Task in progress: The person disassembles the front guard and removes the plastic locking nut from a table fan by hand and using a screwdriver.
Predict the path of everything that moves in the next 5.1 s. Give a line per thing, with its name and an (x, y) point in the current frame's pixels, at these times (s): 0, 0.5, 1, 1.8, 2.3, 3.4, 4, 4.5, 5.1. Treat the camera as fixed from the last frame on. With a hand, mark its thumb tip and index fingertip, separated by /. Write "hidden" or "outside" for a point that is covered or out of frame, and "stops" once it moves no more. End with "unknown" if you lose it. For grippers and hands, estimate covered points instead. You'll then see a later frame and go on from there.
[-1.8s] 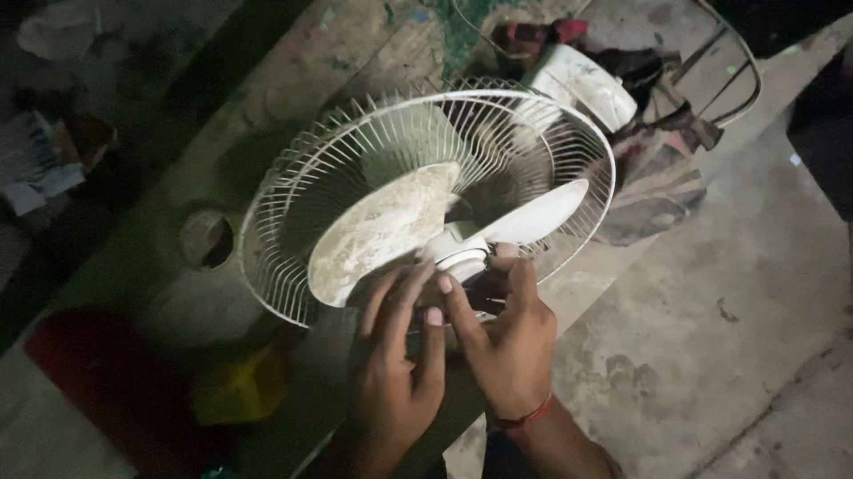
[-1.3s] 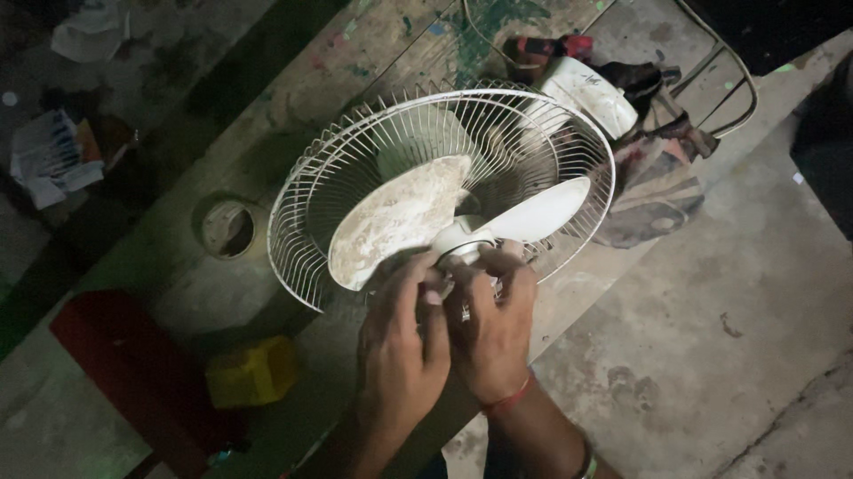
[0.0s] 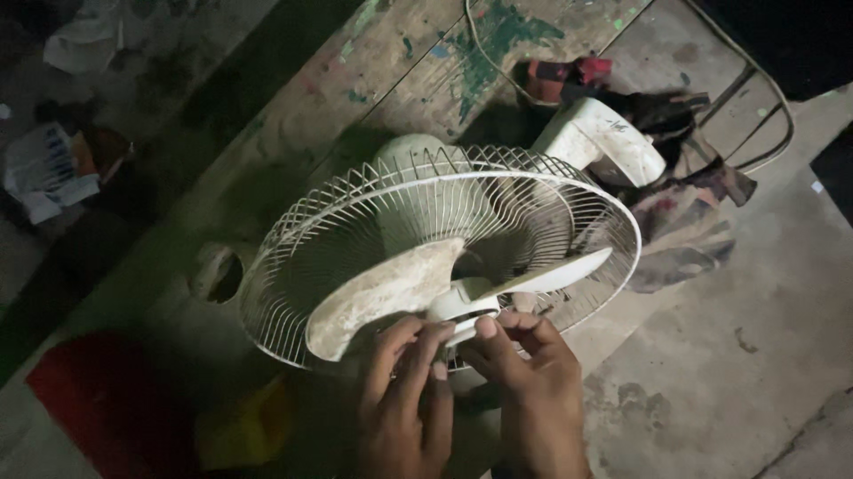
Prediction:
white plastic locking nut: (467, 327) (461, 333) (434, 332) (440, 331) (446, 333) (454, 330) (443, 333) (448, 324) (455, 315)
left hand: (437, 372)/(446, 329) (440, 370)/(431, 332) (459, 374)/(433, 348) (441, 351)/(437, 352) (418, 342)/(481, 350) (448, 337)/(429, 337) (492, 411)/(490, 391) (474, 404)/(437, 363) (476, 403)/(456, 373)
right hand: (491, 331)/(498, 324) (445, 350)/(476, 332) (500, 327)/(507, 302) (487, 333)/(488, 313) (490, 336)/(489, 315) (492, 333)/(490, 311) (481, 330)/(477, 311) (486, 327)/(481, 306) (490, 320)/(490, 296)

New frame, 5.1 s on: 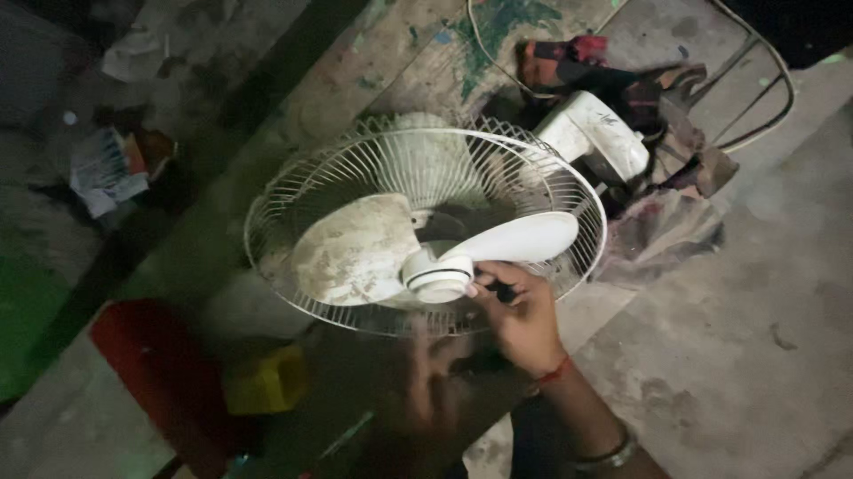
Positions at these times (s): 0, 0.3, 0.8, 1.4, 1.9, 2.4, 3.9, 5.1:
left hand: (454, 367)/(432, 337) (443, 365)/(420, 321) (444, 370)/(428, 326) (449, 355)/(439, 313) (354, 284)/(311, 247) (358, 280)/(356, 256) (360, 280)/(364, 267) (359, 279)/(365, 262)
right hand: (472, 292)/(473, 269) (474, 293)/(475, 270) (478, 289)/(479, 266) (477, 284)/(472, 268) (422, 290)/(463, 276) (435, 291)/(460, 300) (461, 278)/(460, 284) (453, 284)/(457, 284)

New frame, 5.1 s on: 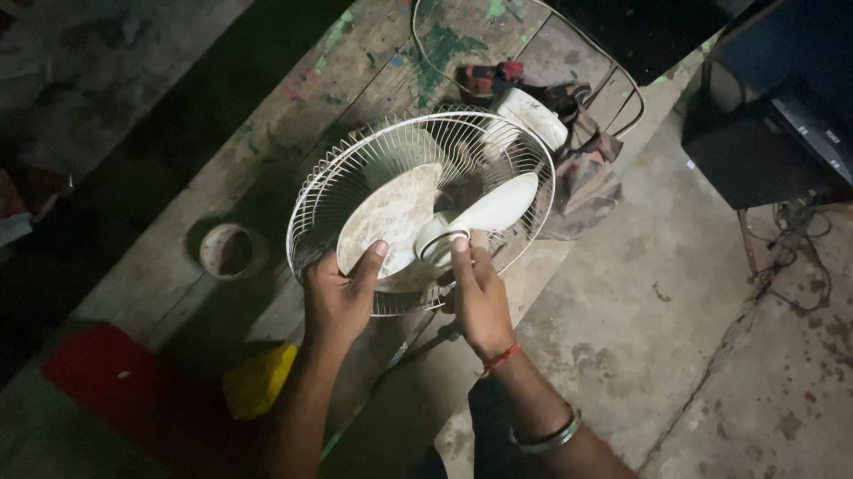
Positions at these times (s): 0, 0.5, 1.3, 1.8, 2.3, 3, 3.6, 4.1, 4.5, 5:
white table fan: (433, 202) (433, 202) (432, 202) (433, 201) (432, 204) (434, 204) (432, 203) (429, 190) (427, 185) (433, 191)
left hand: (381, 248)/(378, 237) (381, 247)/(378, 238) (379, 246)/(376, 235) (378, 250)/(376, 243) (376, 250)/(376, 242) (378, 252)/(377, 244) (375, 251)/(374, 240) (378, 254)/(380, 264) (381, 251)/(379, 270) (389, 263)/(387, 283)
right hand: (455, 249)/(452, 254) (443, 255)/(450, 259) (449, 248)/(452, 256) (445, 261)/(463, 243) (451, 252)/(470, 241) (445, 250)/(455, 256) (446, 241)/(463, 243) (433, 251)/(456, 237) (428, 258)/(443, 234) (439, 236)/(458, 232)

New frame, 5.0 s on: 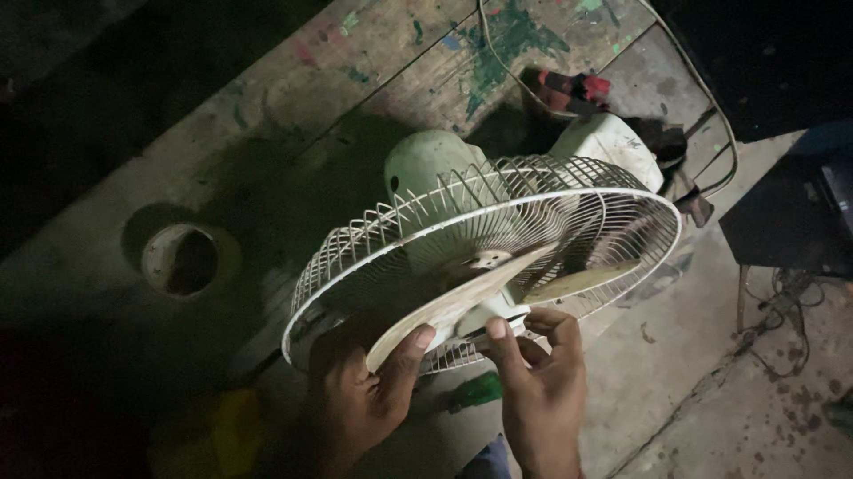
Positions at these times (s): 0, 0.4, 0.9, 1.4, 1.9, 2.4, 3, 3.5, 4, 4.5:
white table fan: (490, 246) (483, 246) (486, 249) (485, 234) (527, 279) (498, 351) (490, 293) (491, 305) (480, 295) (486, 291)
white plastic locking nut: (498, 330) (498, 327) (499, 327) (495, 312) (563, 319) (522, 362) (503, 364) (491, 399) (487, 403) (531, 379)
left hand: (423, 346)/(410, 362) (426, 344)/(415, 360) (450, 332)/(445, 315) (453, 307)/(453, 285) (505, 337)/(501, 323) (468, 276)/(424, 251) (474, 227)/(420, 182) (474, 250)/(440, 202) (455, 243)/(448, 197) (464, 245)/(418, 207)
right hand: (501, 327)/(521, 317) (488, 331)/(519, 318) (485, 336)/(518, 326) (469, 322)/(522, 307) (548, 346)/(584, 326) (538, 378)/(535, 322) (516, 376)/(507, 348) (505, 412)/(490, 376) (522, 421)/(497, 375) (531, 386)/(545, 312)

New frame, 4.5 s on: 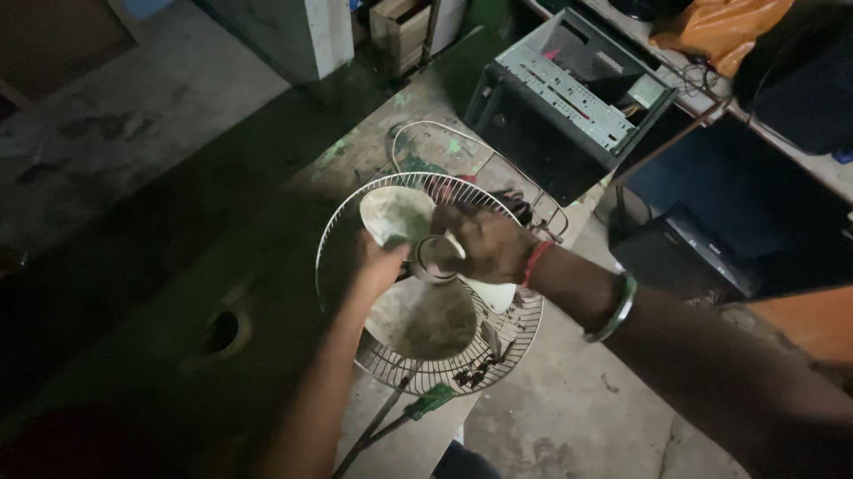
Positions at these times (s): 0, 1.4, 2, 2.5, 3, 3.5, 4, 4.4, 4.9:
left hand: (406, 247)/(372, 231) (403, 242)/(396, 227) (400, 243)/(394, 224) (398, 244)/(390, 226) (398, 245)/(388, 227) (401, 250)/(386, 227) (405, 248)/(393, 226) (401, 247)/(407, 248) (403, 248)/(410, 250)
right hand: (433, 250)/(438, 225) (449, 249)/(430, 223) (455, 259)/(428, 237) (448, 256)/(457, 241) (438, 260)/(452, 243) (447, 266)/(428, 233) (449, 269)/(455, 253) (455, 271)/(438, 240) (445, 269)/(441, 233)

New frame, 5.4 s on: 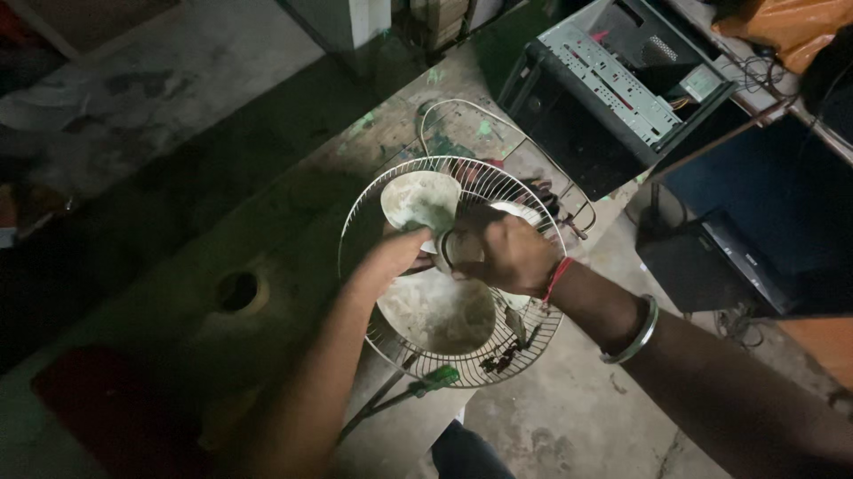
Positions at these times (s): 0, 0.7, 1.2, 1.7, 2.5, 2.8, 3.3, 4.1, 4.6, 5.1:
white table fan: (453, 271) (461, 285) (459, 286) (461, 287) (456, 290) (455, 289) (454, 283) (457, 271) (466, 268) (472, 274)
white plastic locking nut: (461, 250) (461, 264) (459, 264) (460, 269) (456, 271) (459, 269) (461, 266) (473, 278) (474, 319) (483, 328)
left hand: (427, 231)/(436, 230) (446, 243)/(432, 224) (446, 244)/(438, 222) (443, 245)/(422, 222) (437, 246)/(417, 228) (434, 246)/(423, 225) (433, 237)/(416, 225) (432, 261)/(417, 252) (444, 298)/(439, 278) (455, 312)/(449, 290)
right hand: (459, 275)/(465, 226) (452, 293)/(452, 255) (448, 291)/(447, 249) (468, 284)/(452, 246) (459, 286)/(451, 249) (456, 289)/(460, 261) (456, 285)/(458, 269) (464, 298)/(475, 255) (477, 334)/(495, 302) (467, 333)/(500, 316)

